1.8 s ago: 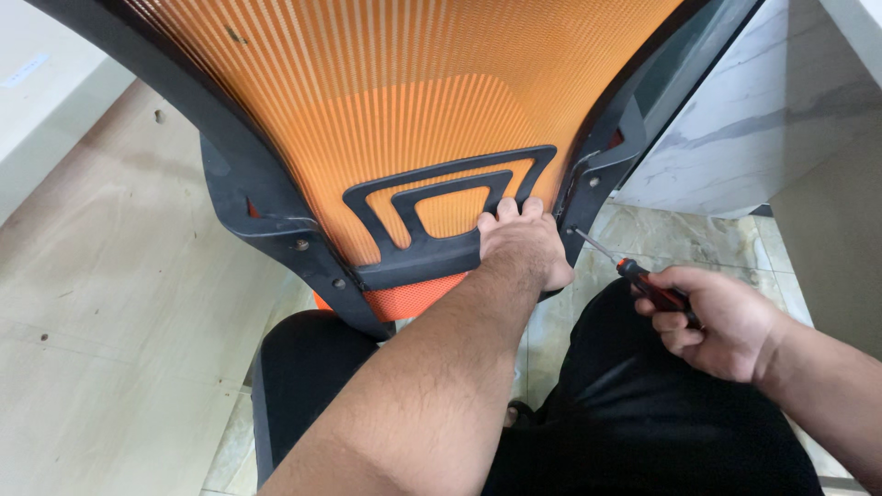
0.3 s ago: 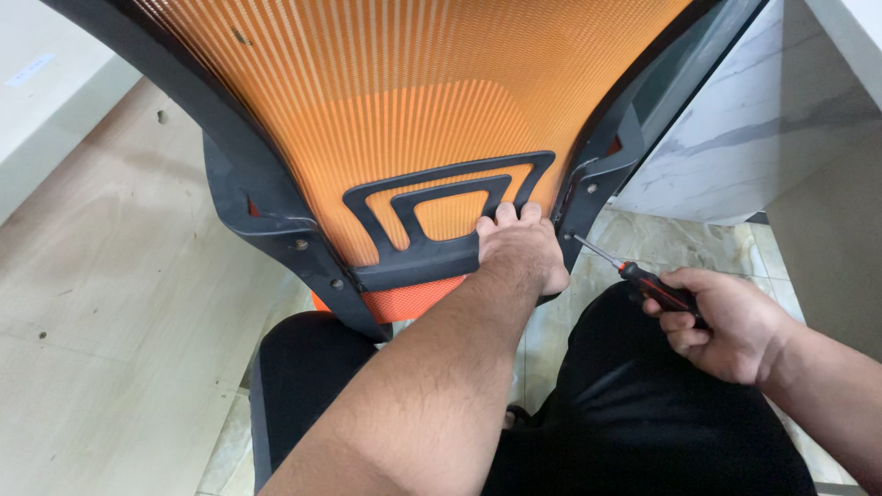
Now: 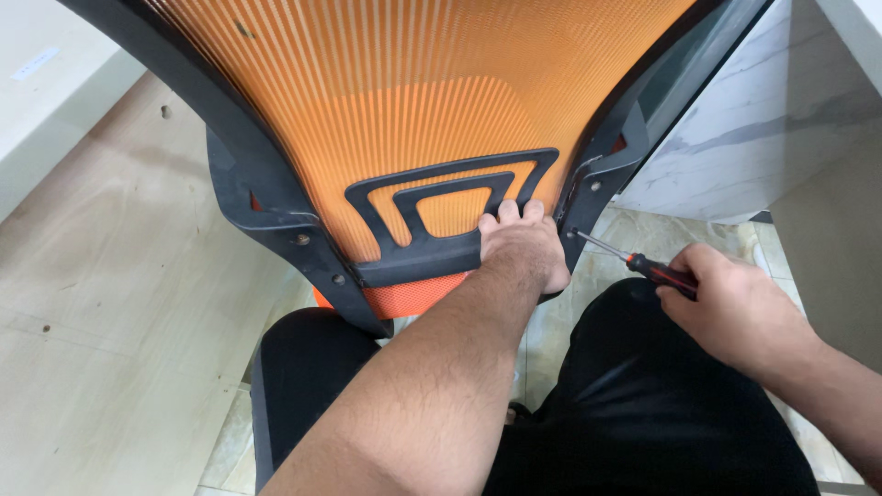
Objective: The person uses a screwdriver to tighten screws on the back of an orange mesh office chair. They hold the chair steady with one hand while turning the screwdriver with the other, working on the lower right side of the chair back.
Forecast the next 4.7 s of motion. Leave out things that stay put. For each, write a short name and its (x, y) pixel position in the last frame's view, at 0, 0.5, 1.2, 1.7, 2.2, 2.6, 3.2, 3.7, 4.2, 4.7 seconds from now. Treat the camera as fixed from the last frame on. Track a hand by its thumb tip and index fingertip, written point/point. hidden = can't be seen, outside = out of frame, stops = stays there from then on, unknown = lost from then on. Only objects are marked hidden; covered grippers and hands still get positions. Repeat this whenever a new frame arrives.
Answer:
left hand: (549, 276)/(540, 233) (547, 274)/(539, 232) (592, 268)/(542, 231) (579, 272)/(547, 230) (585, 256)/(550, 233) (559, 252)/(551, 248) (555, 259)/(547, 253) (604, 242)/(553, 239) (557, 257)/(551, 243) (548, 255)/(547, 241)
right hand: (665, 298)/(682, 281) (668, 282)/(657, 293) (662, 284)/(653, 296) (651, 282)/(648, 291) (667, 291)/(668, 257) (654, 285)/(641, 289) (670, 268)/(654, 274) (678, 279)/(683, 262) (653, 309)/(659, 271) (659, 308)/(659, 271)

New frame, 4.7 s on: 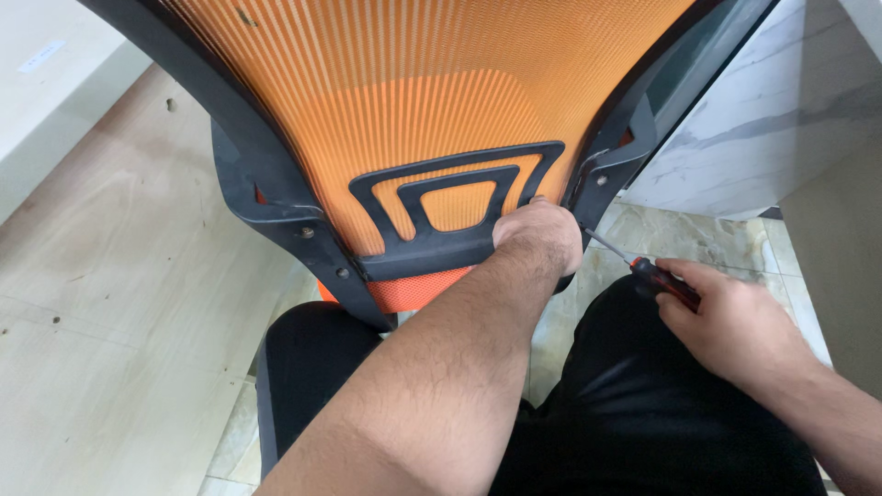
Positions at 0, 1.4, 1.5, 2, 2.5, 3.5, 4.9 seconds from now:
left hand: (551, 252)/(550, 238) (575, 251)/(562, 233) (576, 249)/(563, 236) (571, 248)/(556, 229) (566, 259)/(554, 222) (570, 174)/(582, 193) (531, 153)/(558, 198)
right hand: (662, 306)/(663, 269) (646, 311)/(655, 285) (643, 309)/(651, 286) (659, 281)/(647, 294) (657, 296)/(663, 269) (660, 302)/(669, 289) (676, 293)/(682, 277)

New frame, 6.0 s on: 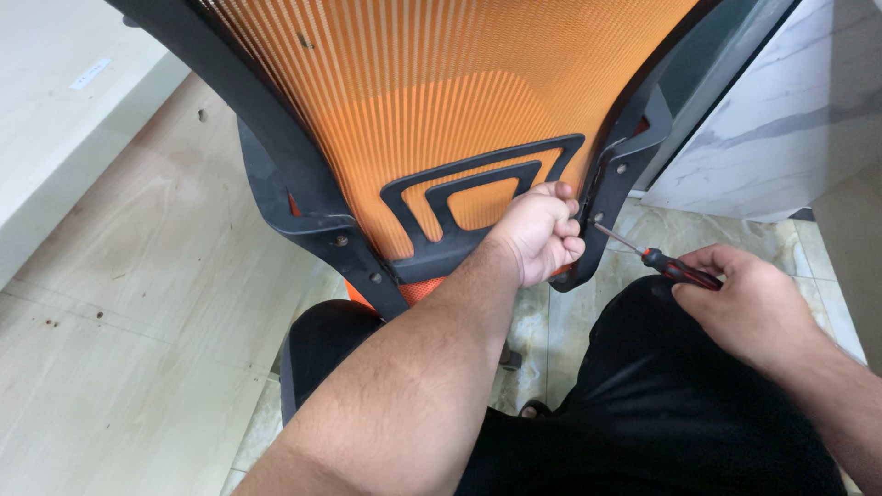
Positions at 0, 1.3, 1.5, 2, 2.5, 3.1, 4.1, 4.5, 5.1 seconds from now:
red and black screwdriver: (661, 263) (677, 256) (674, 260) (670, 259) (677, 255) (661, 264) (666, 262) (661, 269) (660, 274)
left hand: (568, 224)/(567, 191) (571, 241)/(574, 204) (567, 250)/(568, 223) (551, 260)/(565, 233) (550, 253)/(564, 234) (557, 253)/(563, 251) (557, 253)/(565, 240) (559, 253)/(564, 240) (559, 262)/(566, 242)
right hand: (681, 296)/(687, 278) (691, 287)/(700, 267) (690, 290)/(699, 268) (689, 291)/(693, 269) (688, 282)/(700, 256) (669, 275)/(665, 276) (679, 293)/(690, 279) (667, 290)/(666, 290) (685, 279)/(666, 294)

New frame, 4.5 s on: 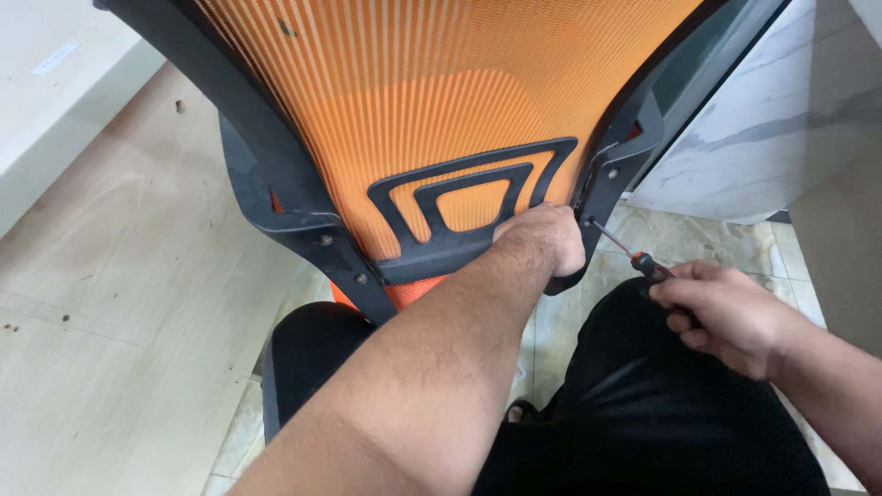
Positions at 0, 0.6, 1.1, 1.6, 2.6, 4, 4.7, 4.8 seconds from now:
red and black screwdriver: (649, 269) (649, 273) (650, 267) (652, 258) (658, 253) (656, 252) (650, 257) (646, 265)
left hand: (552, 252)/(556, 240) (551, 261)/(558, 242) (579, 266)/(560, 222) (546, 277)/(562, 221) (541, 292)/(557, 230) (544, 255)/(554, 214) stops
right hand: (656, 289)/(654, 289) (673, 278)/(655, 293) (675, 269)/(659, 280) (679, 277)/(683, 286) (683, 290)/(703, 269) (677, 277)/(691, 268) (669, 279)/(685, 273) (679, 265)/(658, 282)

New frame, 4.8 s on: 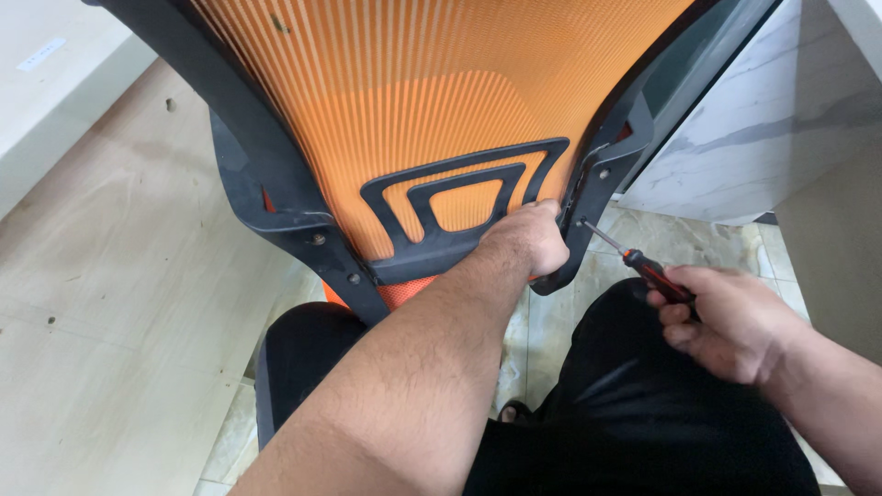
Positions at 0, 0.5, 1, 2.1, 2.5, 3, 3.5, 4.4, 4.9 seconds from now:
red and black screwdriver: (644, 267) (647, 259) (654, 254) (654, 259) (650, 270) (653, 250) (646, 271) (647, 246) (645, 264)
left hand: (543, 257)/(550, 220) (548, 260)/(556, 221) (552, 255)/(557, 230) (546, 262)/(551, 222) (607, 248)/(557, 214) (618, 249)/(554, 215) (617, 250)/(554, 219) (611, 236)/(549, 215) (598, 271)/(549, 217)
right hand: (676, 267)/(656, 284) (667, 278)/(681, 274) (678, 281)/(695, 265) (668, 285)/(673, 265) (666, 265)/(651, 273) (676, 275)/(676, 259) (645, 289)/(649, 275) (668, 265)/(670, 248) (650, 291)/(659, 271)

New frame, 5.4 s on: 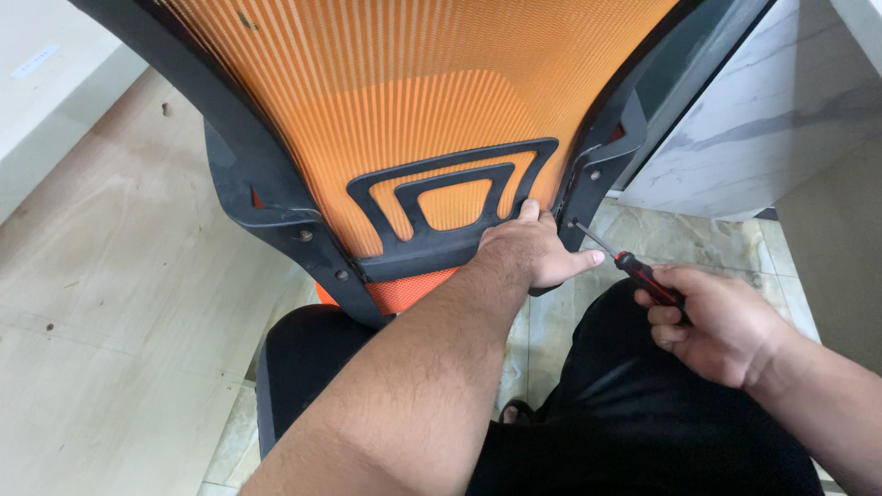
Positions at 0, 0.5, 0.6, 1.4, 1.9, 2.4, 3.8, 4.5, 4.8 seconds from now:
left hand: (603, 257)/(539, 211) (605, 243)/(544, 219) (609, 236)/(544, 213) (608, 242)/(544, 210) (605, 237)/(544, 210) (575, 276)/(542, 214) (605, 245)/(546, 213) (602, 248)/(543, 215) (608, 241)/(545, 216)
right hand: (653, 274)/(641, 273) (660, 282)/(669, 266) (644, 272)/(644, 282) (655, 272)/(640, 275) (646, 285)/(648, 256) (667, 296)/(670, 270) (638, 293)/(632, 279) (629, 291)/(627, 275) (645, 284)/(644, 258)

